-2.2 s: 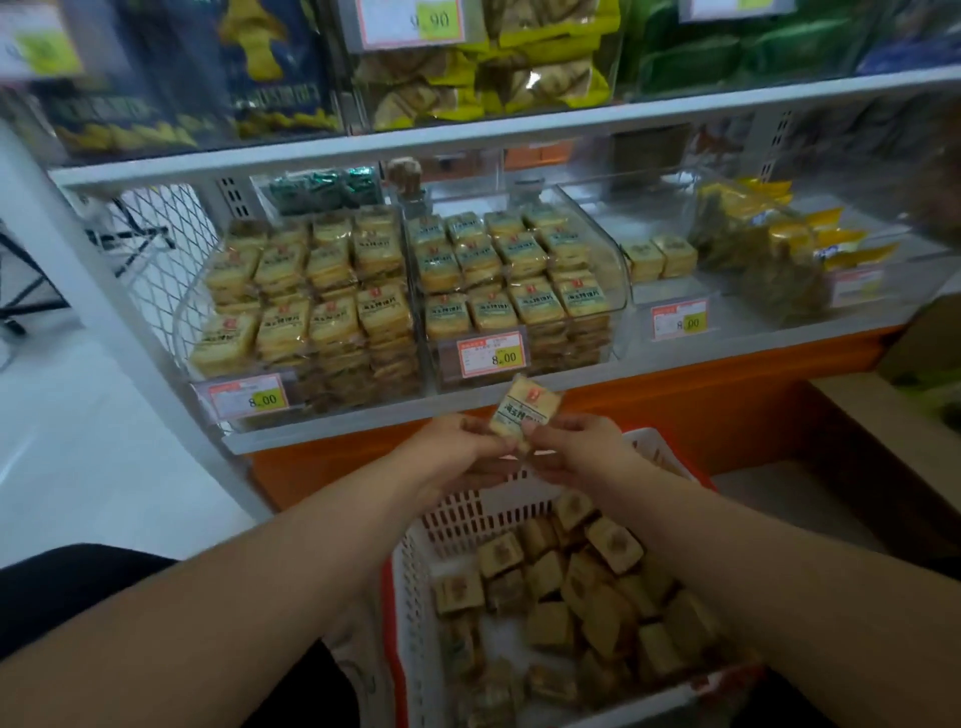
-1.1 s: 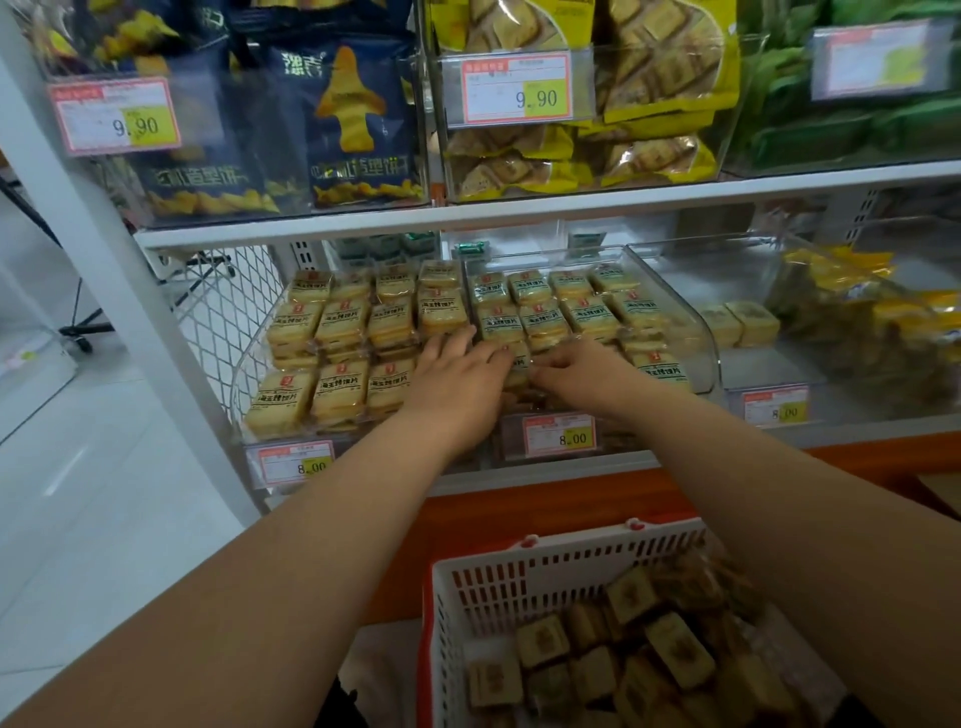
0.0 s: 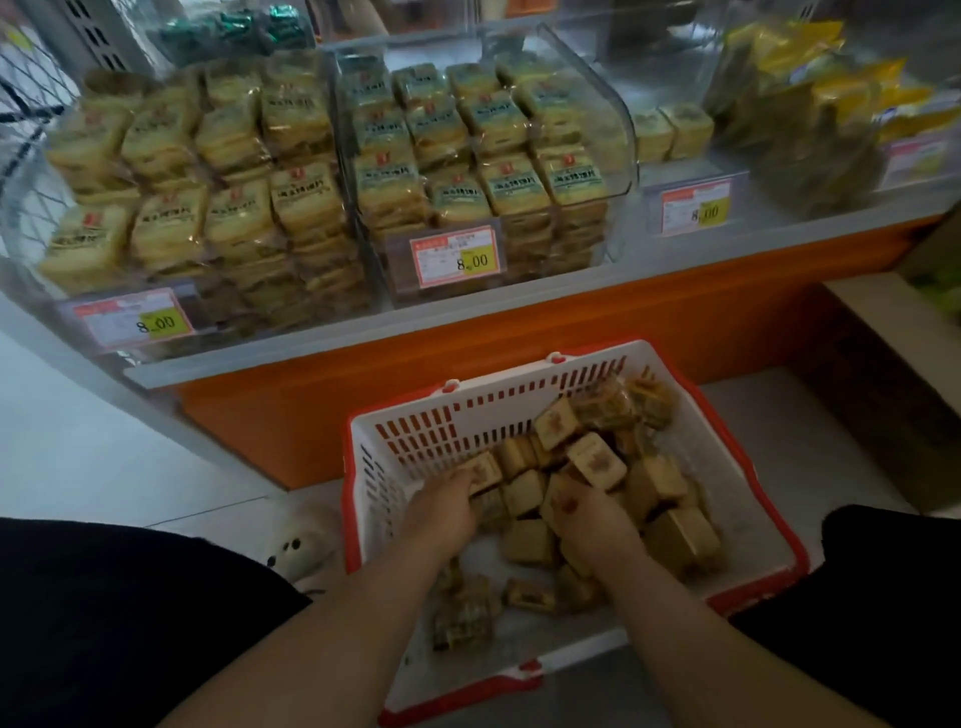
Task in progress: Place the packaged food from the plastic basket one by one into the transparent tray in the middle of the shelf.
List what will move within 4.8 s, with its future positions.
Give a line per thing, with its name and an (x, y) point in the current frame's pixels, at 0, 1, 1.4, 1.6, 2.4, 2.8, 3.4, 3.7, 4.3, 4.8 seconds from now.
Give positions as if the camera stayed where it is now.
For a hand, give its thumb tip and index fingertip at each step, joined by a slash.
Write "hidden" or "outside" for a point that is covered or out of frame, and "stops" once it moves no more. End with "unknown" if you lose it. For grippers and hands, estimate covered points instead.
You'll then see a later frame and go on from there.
small cracker packet with green label: (488, 509) (516, 474) (528, 448) (487, 403) (457, 160) (464, 168) stops
left hand: (482, 502)/(483, 473) (493, 456)/(518, 452) (521, 457)/(526, 404) (503, 392)/(512, 357) (424, 222)/(418, 129) (439, 210)/(435, 142) (448, 201)/(441, 131) (484, 220)/(490, 152) (483, 581)/(481, 557) (460, 611)/(475, 587)
right hand: (559, 504)/(555, 512) (565, 478)/(560, 478) (563, 383)/(559, 363) (503, 376)/(521, 375) (464, 149)/(492, 175) (476, 157)/(496, 187) (511, 153)/(508, 175) (566, 205)/(549, 209) (558, 475)/(550, 476) (548, 489)/(546, 488)

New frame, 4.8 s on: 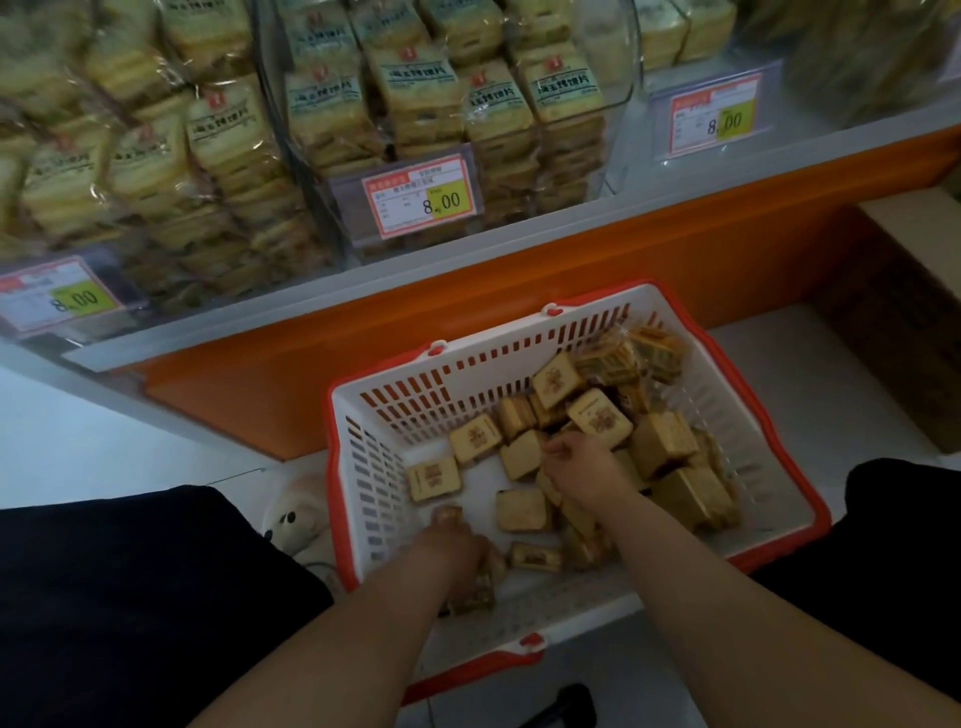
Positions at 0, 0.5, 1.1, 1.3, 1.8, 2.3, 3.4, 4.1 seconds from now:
small cracker packet with green label: (468, 590) (489, 529) (547, 244) (552, 194) (522, 5) (490, 62) stops
left hand: (463, 574)/(479, 548) (494, 524)/(503, 507) (458, 231)/(496, 242) (510, 227)/(505, 207) (464, 85)/(441, 19) (424, 105)/(432, 27) (447, 194)/(428, 184) (464, 507)/(455, 506)
right hand: (548, 451)/(546, 449) (557, 459)/(556, 467) (574, 240)/(569, 229) (572, 179)/(578, 172) (538, 25)/(556, 31) (507, 60)/(532, 76) (520, 59)/(507, 72) (537, 455)/(535, 465)

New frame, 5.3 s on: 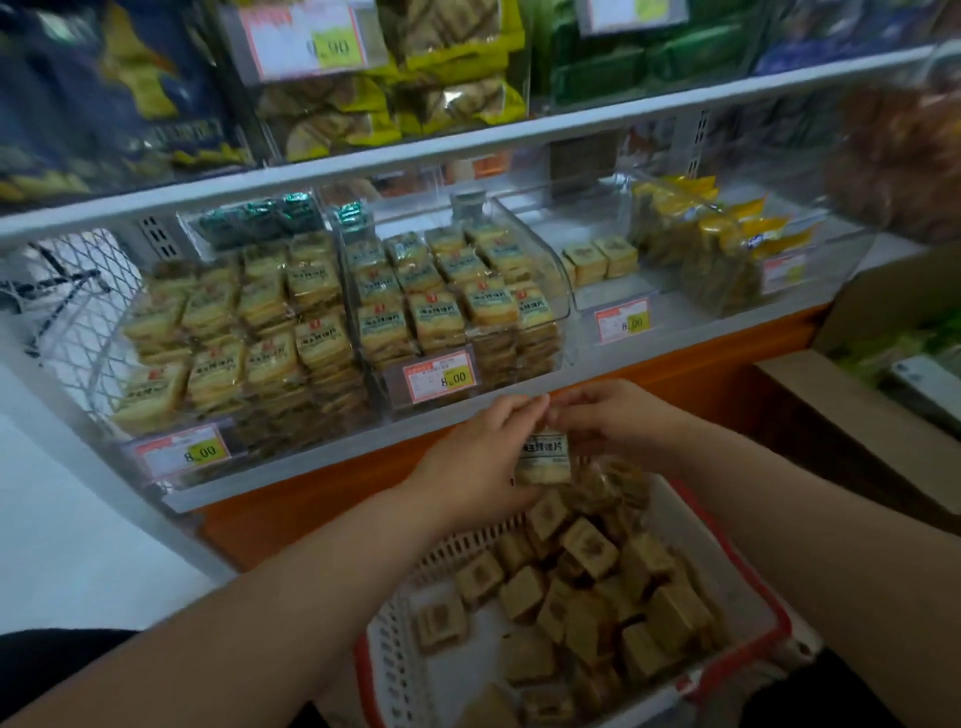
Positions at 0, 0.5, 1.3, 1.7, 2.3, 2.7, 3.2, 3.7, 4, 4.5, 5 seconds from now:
small cracker packet with green label: (542, 456) (534, 243) (540, 287) stops
small yellow cracker packet: hidden hidden hidden hidden (588, 489) (509, 470) (357, 433) (292, 360) (325, 323) stops
left hand: (555, 485)/(548, 386) (553, 268)/(524, 223) (541, 310)/(535, 259) (563, 316)/(569, 289) (533, 515)/(538, 514) (465, 453)/(483, 477) (343, 427)/(343, 393) (262, 320)/(272, 325) (290, 336)/(308, 325) (368, 378)/(367, 369) (513, 554)/(510, 556)
right hand: (544, 418)/(537, 420) (587, 220)/(587, 227) (554, 304)/(551, 287) (586, 296)/(590, 289) (589, 488)/(594, 466) (541, 502)/(522, 468) (377, 447)/(386, 428) (270, 405)/(259, 345) (322, 349)/(310, 304) (490, 354)/(492, 352) (608, 481)/(621, 462)

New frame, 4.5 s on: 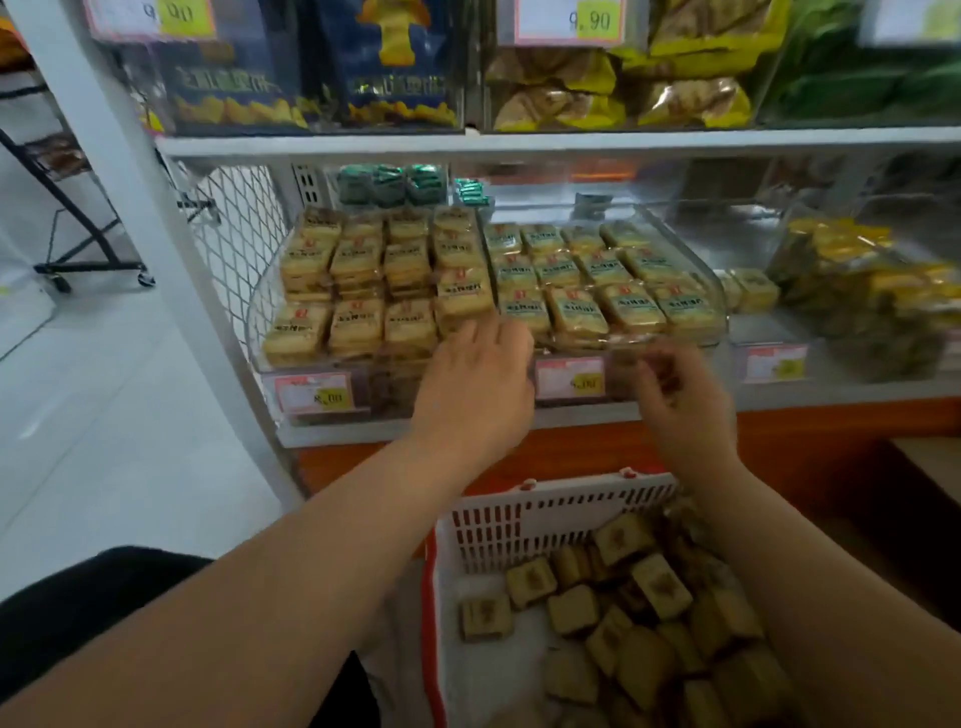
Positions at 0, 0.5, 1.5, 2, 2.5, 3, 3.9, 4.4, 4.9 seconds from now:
small yellow cracker packet: hidden (696, 522) (619, 507) (487, 443) (399, 308) (406, 298) stops
left hand: (514, 363)/(519, 355) (594, 575)/(595, 577) (604, 515)/(602, 488) (480, 407)/(484, 381) (397, 254)/(396, 256) (385, 282)/(402, 282) (574, 498)/(568, 448) (619, 584)/(608, 562) (604, 550)/(601, 548)
right hand: (634, 366)/(636, 364) (703, 525)/(719, 508) (652, 530)/(643, 490) (502, 503)/(508, 427) (394, 347)/(393, 292) (400, 320)/(414, 275) (626, 423)/(628, 408) (663, 548)/(690, 522) (671, 520)/(683, 505)

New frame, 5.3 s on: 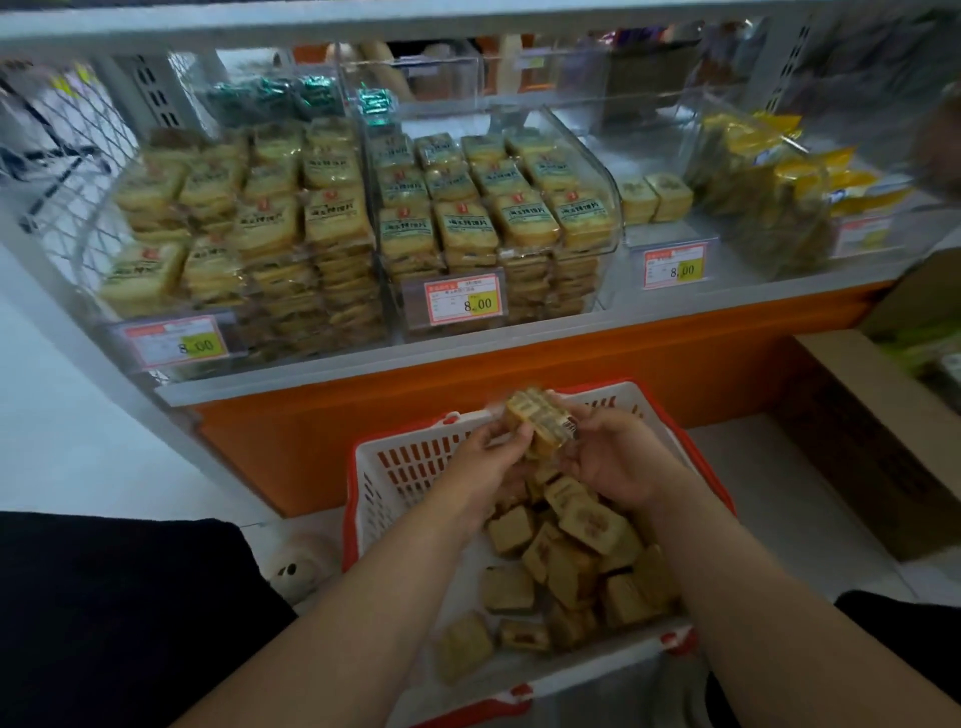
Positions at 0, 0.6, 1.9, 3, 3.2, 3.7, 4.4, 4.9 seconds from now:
small yellow cracker packet: (541, 420) (423, 367) (206, 236) stops
small yellow cracker packet: hidden hidden hidden (601, 429) (605, 427) (602, 444) (448, 393) (345, 375)
left hand: (531, 427)/(527, 423) (398, 377)/(424, 343) (167, 230)/(189, 221) (486, 489)/(491, 485) (501, 483)/(508, 482) (490, 488)/(498, 487) (450, 347)/(455, 374) (330, 373)/(340, 310)
right hand: (569, 424)/(533, 400) (453, 351)/(444, 340) (199, 265)/(213, 205) (556, 465)/(562, 460) (592, 422)/(591, 436) (596, 423)/(597, 431) (478, 420)/(461, 374) (380, 397)/(383, 335)

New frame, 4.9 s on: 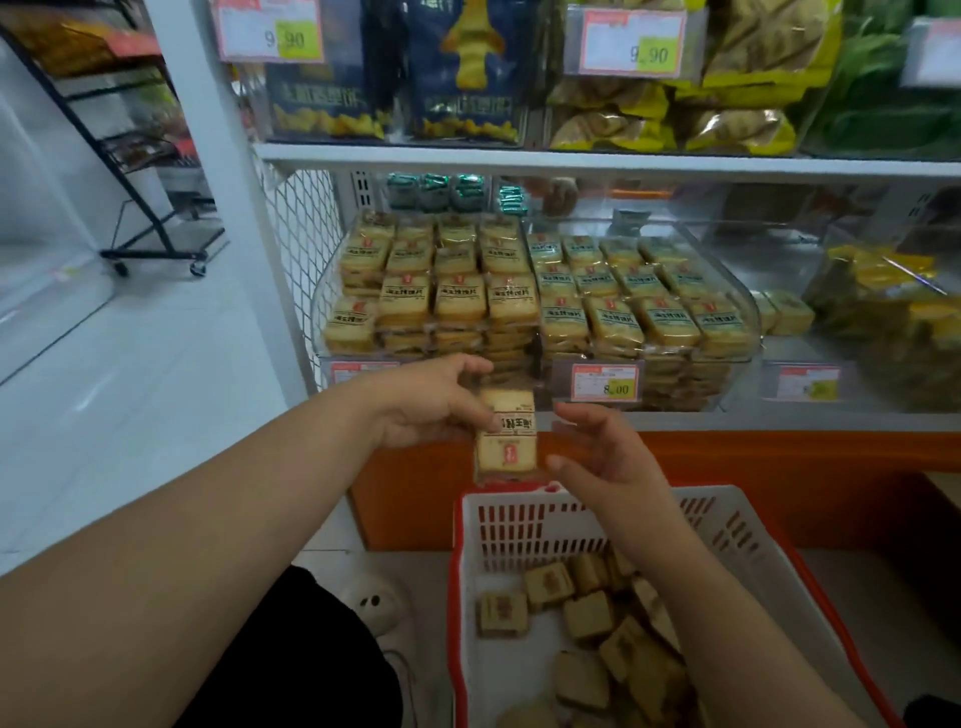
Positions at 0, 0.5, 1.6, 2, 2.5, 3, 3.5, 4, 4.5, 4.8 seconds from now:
small yellow cracker packet: (506, 432) (460, 320) (359, 295) (355, 296) stops
small cracker packet with green label: hidden hidden hidden hidden hidden hidden (729, 563) (652, 477) (637, 377) (626, 302)
left hand: (498, 429)/(503, 376) (446, 319)/(449, 281) (329, 323)/(347, 290) (361, 311)/(372, 278) (592, 535)/(601, 532) (611, 580)/(617, 576) (614, 556)/(625, 551) (640, 467)/(640, 445) (638, 387)/(635, 382) (623, 304)/(615, 303)
right hand: (543, 458)/(554, 406) (447, 334)/(503, 276) (353, 322)/(374, 265) (388, 310)/(402, 248) (700, 532)/(700, 528) (711, 593)/(714, 583) (716, 561)/(716, 547) (691, 497)/(672, 452) (624, 418)/(659, 345) (612, 345)/(644, 267)

